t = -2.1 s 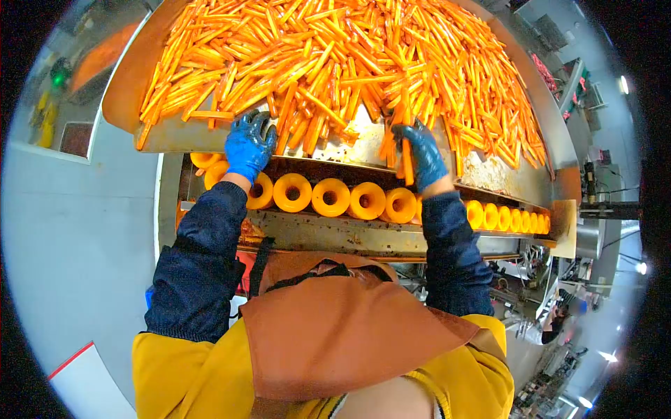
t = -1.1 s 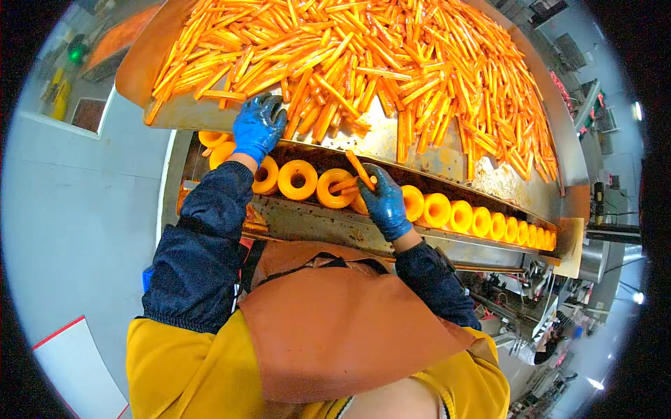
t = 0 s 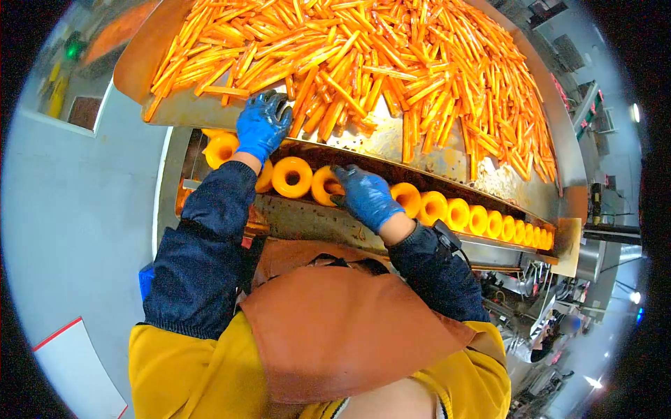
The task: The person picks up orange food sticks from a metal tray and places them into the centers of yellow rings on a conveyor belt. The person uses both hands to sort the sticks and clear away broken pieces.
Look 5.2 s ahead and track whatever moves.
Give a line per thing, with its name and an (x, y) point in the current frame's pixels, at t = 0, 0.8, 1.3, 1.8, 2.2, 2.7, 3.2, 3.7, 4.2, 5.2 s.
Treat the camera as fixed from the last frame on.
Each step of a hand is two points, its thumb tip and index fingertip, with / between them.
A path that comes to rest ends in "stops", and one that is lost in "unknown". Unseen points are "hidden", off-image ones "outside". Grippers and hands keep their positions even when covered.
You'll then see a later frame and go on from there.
bunch of orange food sticks: hidden (424, 117) (424, 144) (414, 202) (391, 196) (368, 187) hidden hidden hidden hidden
bunch of orange food sticks: hidden hidden hidden hidden hidden hidden hidden (421, 137) (410, 140) (459, 184)
left hand: (289, 108)/(284, 97) (287, 111)/(284, 98) (287, 110)/(284, 97) (289, 110)/(284, 99) (289, 109)/(283, 97) (288, 110)/(283, 99) (288, 109)/(284, 97) (287, 109)/(286, 96) (289, 108)/(287, 97) (343, 128)/(344, 103)
right hand: (335, 190)/(337, 174) (414, 122)/(415, 121) (417, 127)/(423, 119) (415, 192)/(414, 178) (388, 177)/(391, 170) (385, 152)/(389, 143) (327, 110)/(333, 81) (423, 118)/(415, 102) (403, 142)/(407, 129) (443, 192)/(450, 183)

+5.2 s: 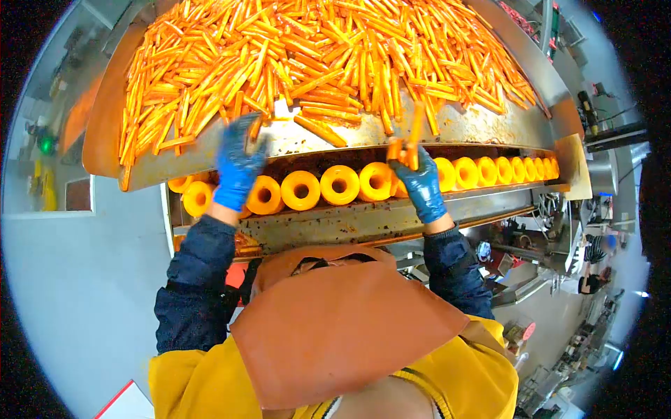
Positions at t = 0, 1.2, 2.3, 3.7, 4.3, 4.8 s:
bunch of orange food sticks: (407, 145) (392, 167) hidden hidden hidden hidden
bunch of orange food sticks: (327, 117) (327, 117) (375, 140) hidden hidden hidden
bunch of orange food sticks: hidden hidden hidden (325, 95) (339, 98) (363, 156)
left hand: (268, 138)/(258, 116) (240, 147)/(240, 136) (230, 141)/(225, 134) stops
right hand: (391, 160)/(397, 148) (386, 162)/(386, 159) (358, 131)/(357, 126) (314, 145)/(320, 140) (330, 103)/(344, 96) (347, 166)/(351, 161)

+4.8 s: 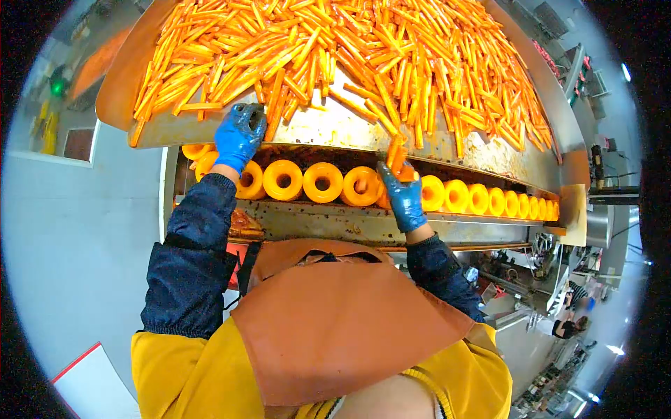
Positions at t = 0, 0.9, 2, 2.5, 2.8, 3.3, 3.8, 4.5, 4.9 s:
bunch of orange food sticks: (395, 163) (383, 183) hidden hidden hidden hidden hidden hidden hidden
bunch of orange food sticks: hidden (279, 107) (278, 96) (287, 98) (271, 120) (321, 171) (347, 156) (315, 181) hidden
bunch of orange food sticks: hidden hidden (376, 101) (375, 103) (383, 113) (390, 184) (415, 191) hidden hidden
left hand: (262, 116)/(259, 108) (262, 117)/(259, 108) (285, 110)/(266, 89) (284, 110)/(275, 105) (270, 130)/(268, 128) (313, 179)/(309, 166) (346, 176)/(343, 159) (310, 195)/(314, 183) (296, 174)/(293, 155)
right hand: (377, 170)/(381, 165) (383, 175)/(385, 176) (379, 127)/(387, 114) (383, 114)/(386, 102) (390, 128)/(395, 114) (383, 183)/(384, 175) (411, 185)/(415, 176) (316, 192)/(316, 171) (343, 165)/(346, 154)

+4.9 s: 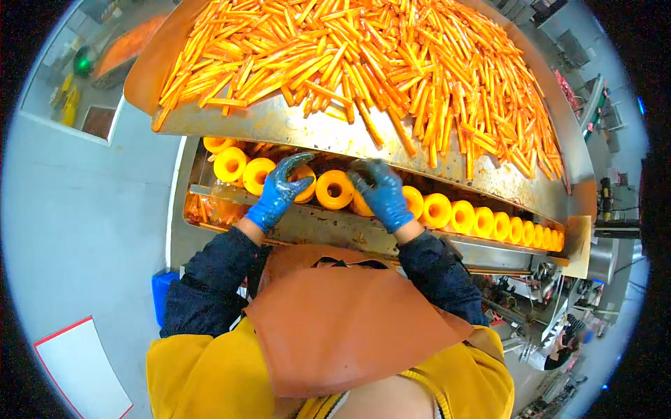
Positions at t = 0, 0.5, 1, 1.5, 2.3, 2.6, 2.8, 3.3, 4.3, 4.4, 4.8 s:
bunch of orange food sticks: hidden (368, 128) (396, 157) (324, 171) (316, 172) (339, 162) (355, 165) (347, 172) hidden hidden hidden
bunch of orange food sticks: hidden hidden (309, 107) (278, 128) (245, 167) (257, 160) (244, 178) (225, 168) hidden hidden hidden
bunch of orange food sticks: hidden hidden hidden hidden hidden hidden hidden hidden (291, 106) (306, 109) (360, 126)
bunch of orange food sticks: hidden hidden hidden hidden hidden hidden hidden hidden (353, 109) (375, 108) (389, 122)
left hand: (311, 178)/(309, 159) (329, 88)/(314, 66) (321, 99)/(308, 87) (272, 115)/(277, 113) (237, 183)/(242, 178) (250, 182)/(257, 179) (237, 191)/(237, 179) (217, 182)/(214, 175) (296, 100)/(263, 84) (318, 102)/(295, 79) (366, 114)/(345, 90)
right hand: (356, 174)/(360, 164) (364, 121)/(375, 113) (397, 147)/(394, 139) (311, 173)/(313, 164) (300, 173)/(301, 159) (320, 165)/(322, 153) (337, 165)/(336, 157) (328, 174)/(328, 166) (350, 129)/(359, 111) (372, 135)/(379, 118) (392, 142)/(399, 129)

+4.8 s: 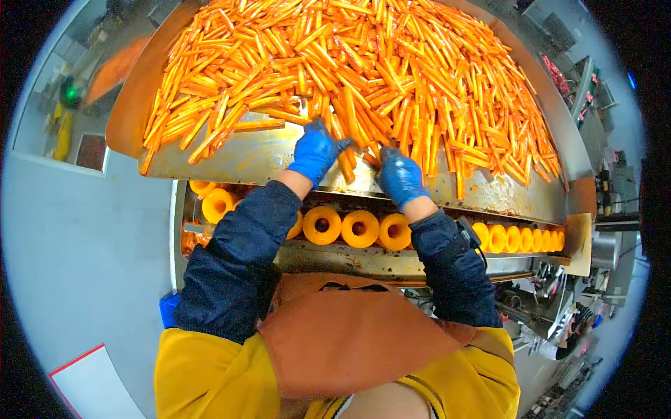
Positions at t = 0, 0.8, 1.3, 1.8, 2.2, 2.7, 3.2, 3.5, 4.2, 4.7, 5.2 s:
bunch of orange food sticks: (342, 157) (267, 167) (229, 246) (271, 247) (262, 239) (237, 243) (229, 249) (233, 250) (213, 227) (199, 218) (192, 208)
bunch of orange food sticks: (371, 149) (432, 162) (406, 203) (313, 217) (344, 214) (328, 213) (310, 208) (279, 218) hidden hidden hidden
left hand: (347, 144)/(323, 120) (270, 160)/(276, 155) (225, 233)/(231, 219) (287, 250)/(291, 237) (265, 253)/(264, 245) (241, 256)/(241, 244) (235, 259)/(234, 251) (240, 260)/(239, 251) (224, 228)/(225, 219) (209, 214)/(209, 204) (199, 200)/(198, 189)
right hand: (376, 171)/(382, 155) (431, 149)/(432, 151) (406, 196)/(405, 185) (308, 212)/(311, 198) (332, 215)/(338, 215) (320, 207)/(324, 202) (289, 206)/(289, 192) (272, 223)/(280, 205) (236, 228)/(236, 210) (260, 221)/(261, 201) (336, 226)/(333, 219)

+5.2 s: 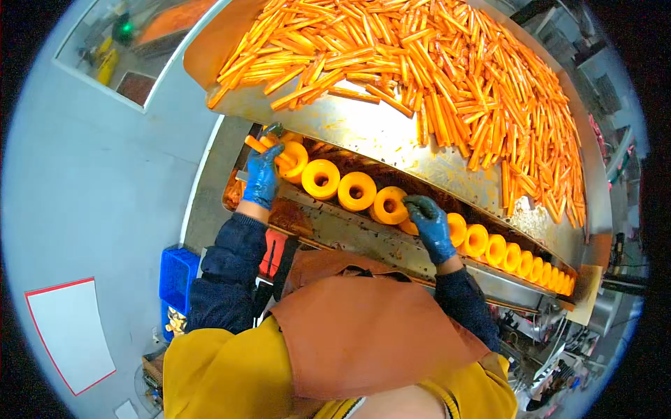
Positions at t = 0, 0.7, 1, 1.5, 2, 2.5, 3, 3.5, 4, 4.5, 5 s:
bunch of orange food sticks: (268, 152) (273, 141) (277, 133) hidden hidden hidden hidden hidden hidden hidden hidden
heap of orange food sticks: (430, 75) (430, 75) (430, 75) (422, 76) (428, 84) (431, 77) (426, 95) (458, 105) (486, 121) (491, 130) (491, 130)
bunch of orange food sticks: hidden hidden hidden hidden hidden hidden hidden hidden (418, 158) (410, 151) (395, 167)
bunch of orange food sticks: hidden hidden hidden hidden hidden hidden hidden hidden (453, 168) (448, 174) (446, 213)
left hand: (280, 145)/(280, 135) (287, 134)/(284, 125) (294, 128)/(294, 120) (250, 73)/(225, 61) (378, 65)/(371, 49) (411, 64)/(417, 58) (357, 27)/(348, 21) (432, 87)/(424, 73) (414, 162)/(427, 146) (406, 153)/(414, 144) (401, 151)/(400, 140)
right hand: (410, 208)/(408, 201) (437, 204)/(436, 196) (461, 199)/(459, 193) (488, 187)/(493, 179) (484, 185)/(487, 179) (482, 190)/(488, 184) (482, 189)/(487, 186) (485, 192)/(490, 189) (469, 174)/(467, 161) (473, 169)/(474, 166) (456, 227)/(457, 207)

